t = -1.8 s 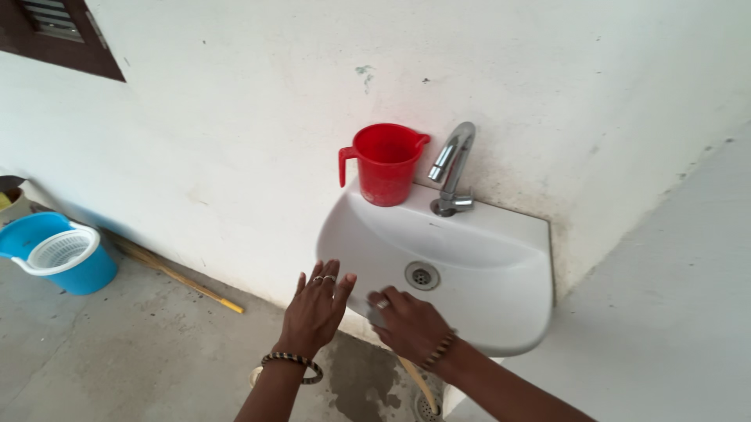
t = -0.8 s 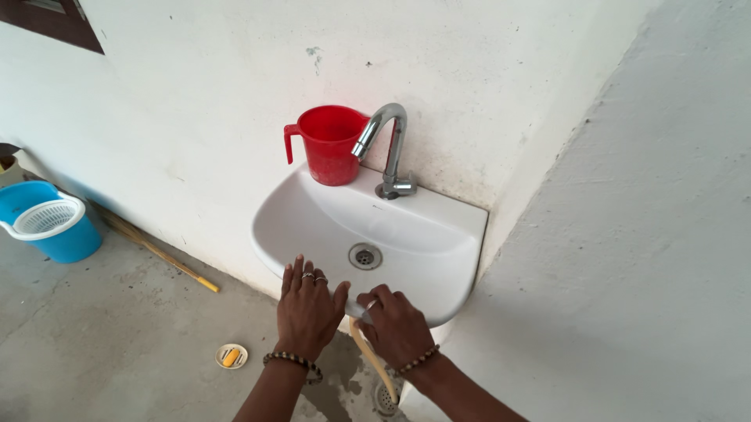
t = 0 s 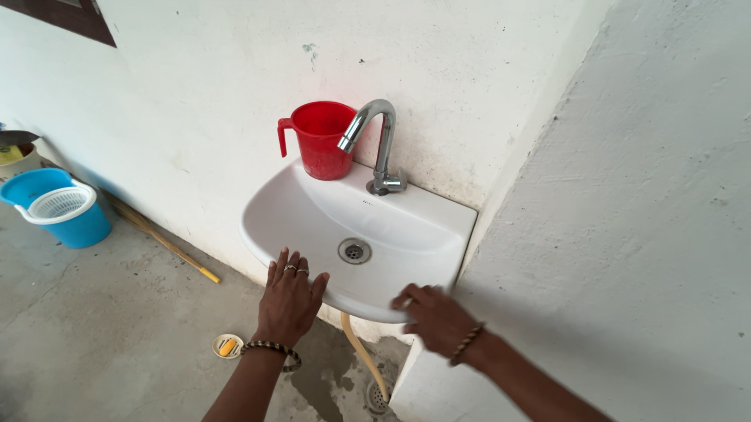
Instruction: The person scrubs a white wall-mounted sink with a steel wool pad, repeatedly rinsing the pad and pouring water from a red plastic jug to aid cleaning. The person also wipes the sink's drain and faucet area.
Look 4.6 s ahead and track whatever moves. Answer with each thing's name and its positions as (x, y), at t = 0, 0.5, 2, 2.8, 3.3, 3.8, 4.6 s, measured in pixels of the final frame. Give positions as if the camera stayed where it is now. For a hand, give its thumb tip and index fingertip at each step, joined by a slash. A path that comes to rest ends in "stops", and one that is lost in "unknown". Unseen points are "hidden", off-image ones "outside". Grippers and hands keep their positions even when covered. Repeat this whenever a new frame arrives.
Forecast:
grey steel wool scrub pad: (407, 321) (394, 321) (296, 264) (291, 257) (277, 230) (265, 238) (286, 193)
left hand: (323, 274)/(301, 260) (310, 272)/(301, 266) (270, 223)/(258, 197) (260, 205)/(260, 197) (257, 197)/(264, 207) (246, 184)/(261, 200) (266, 186)/(270, 188)
right hand: (405, 332)/(399, 310) (381, 300)/(388, 308) (294, 261)/(284, 258) (288, 265)/(285, 242) (273, 237)/(277, 219) (261, 247)/(262, 229) (292, 213)/(282, 194)

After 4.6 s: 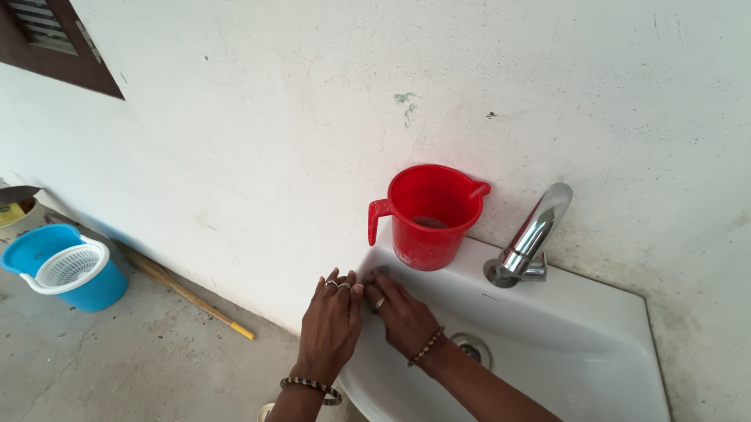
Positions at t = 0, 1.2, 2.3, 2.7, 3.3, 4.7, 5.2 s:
red plastic jug: (432, 217) (432, 217) (432, 217) (432, 217) (432, 217) (393, 295) (355, 224)
grey steel wool scrub pad: (374, 281) (439, 339) (416, 337) (479, 346) (472, 395) (426, 279) (450, 243)
left hand: (357, 286)/(354, 278) (358, 288)/(353, 278) (383, 303)/(371, 276) (380, 304)/(367, 280) (399, 202)/(354, 186) (378, 257)/(364, 261) (316, 205)/(312, 221)
right hand: (385, 307)/(370, 284) (455, 360)/(438, 346) (438, 367)/(418, 356) (504, 363)/(490, 351) (485, 418)/(460, 399) (440, 306)/(429, 270) (464, 274)/(457, 259)

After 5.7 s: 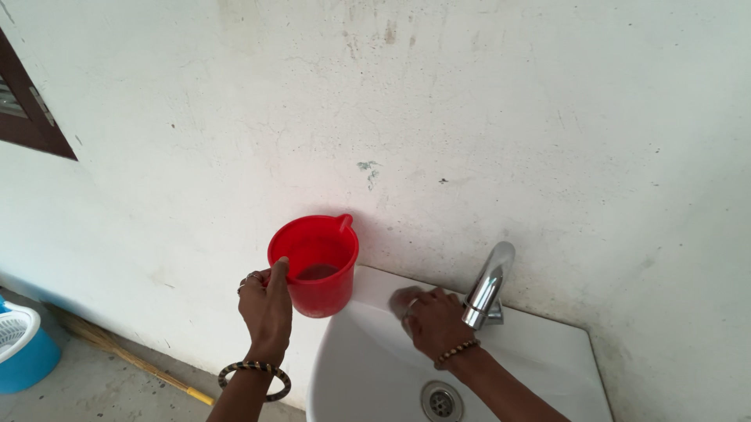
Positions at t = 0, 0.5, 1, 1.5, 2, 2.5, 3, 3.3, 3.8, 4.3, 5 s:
red plastic jug: (316, 265) (317, 257) (319, 250) (318, 250) (369, 262) (395, 276) stops
grey steel wool scrub pad: (402, 301) (362, 291) (388, 285) (336, 316) (438, 300) (445, 331) (540, 335) (504, 330) (553, 326) (573, 343) (446, 329)
left hand: (283, 258)/(287, 279) (280, 252)/(285, 269) (279, 245)/(285, 265) (279, 245)/(283, 262) (335, 252)/(336, 271) (360, 256)/(358, 285) (359, 294)/(345, 318) (365, 318)/(344, 335) (375, 365)/(334, 344) (375, 383)/(330, 353) (372, 381)/(329, 348)
right hand: (414, 323)/(418, 317) (367, 316)/(352, 293) (396, 300)/(393, 283) (362, 337)/(337, 324) (434, 328)/(437, 306) (462, 359)/(444, 334) (547, 354)/(541, 336) (518, 351)/(507, 320) (555, 348)/(554, 332) (572, 374)/(561, 340) (473, 371)/(445, 343)

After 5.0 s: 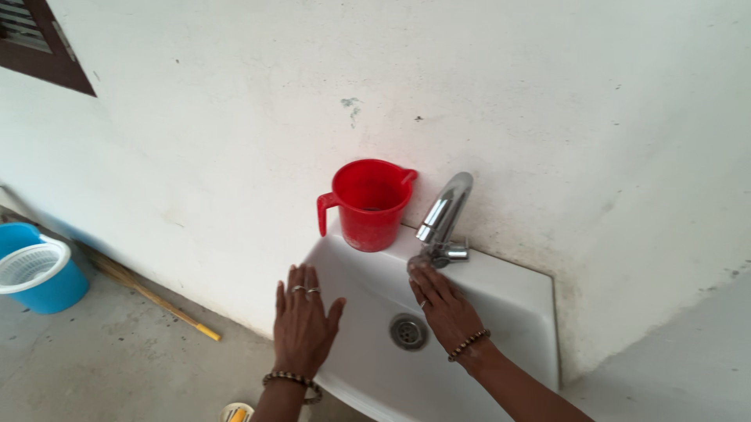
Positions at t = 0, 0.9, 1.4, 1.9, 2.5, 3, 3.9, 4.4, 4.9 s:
grey steel wool scrub pad: (418, 266) (423, 275) (426, 289) (341, 272) (372, 304) (354, 279) (397, 278) (479, 324) (415, 349)
left hand: (341, 298)/(307, 267) (347, 294)/(314, 264) (340, 291)/(311, 264) (334, 295)/(318, 272) (323, 296)/(309, 268) (319, 296)/(305, 267) (322, 295)/(305, 264) (318, 299)/(299, 269) (319, 304)/(297, 274)
right hand: (438, 305)/(415, 278) (451, 306)/(423, 286) (449, 315)/(426, 301) (350, 300)/(339, 279) (388, 318)/(376, 302) (365, 301)/(355, 284) (416, 294)/(406, 285) (493, 357)/(495, 347) (437, 348)/(415, 341)

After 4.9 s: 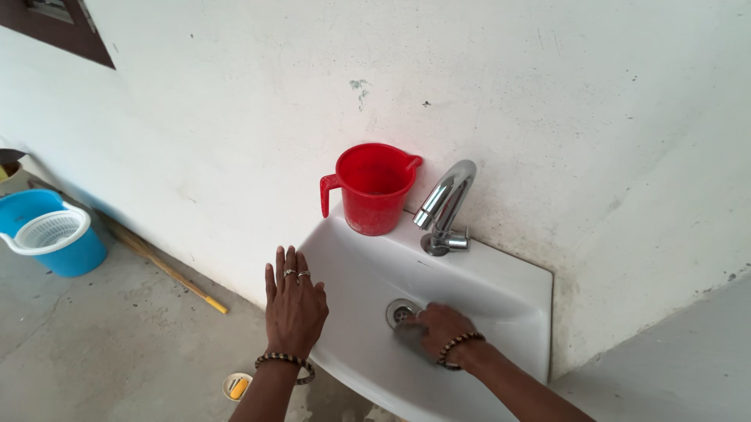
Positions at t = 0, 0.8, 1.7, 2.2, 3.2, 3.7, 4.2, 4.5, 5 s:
grey steel wool scrub pad: (411, 334) (406, 316) (408, 323) (406, 321) (405, 322) (407, 329) (404, 320) (407, 330) (408, 321)
left hand: (317, 284)/(296, 254) (325, 285)/(306, 252) (328, 280)/(304, 250) (327, 273)/(305, 251) (318, 272)/(303, 252) stops
right hand: (432, 333)/(411, 326) (421, 332)/(416, 324) (413, 331)/(419, 329) (420, 331)/(421, 330) (425, 329)/(421, 329) (408, 324)/(409, 316) (416, 324)/(415, 326) (408, 319)/(409, 318) (431, 323)/(418, 324)

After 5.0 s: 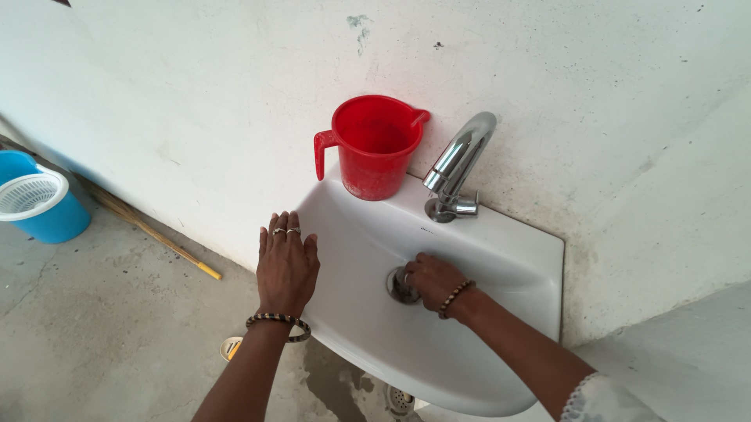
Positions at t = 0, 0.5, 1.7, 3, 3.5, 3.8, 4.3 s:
grey steel wool scrub pad: (405, 285) (395, 285) (415, 302) (402, 284) (397, 283) (420, 305) (397, 274)
right hand: (428, 287)/(415, 288) (405, 277)/(407, 277) (405, 282)/(413, 279) (421, 290)/(412, 291) (409, 288)/(408, 267) (408, 289)/(412, 276) (398, 285)/(392, 269)

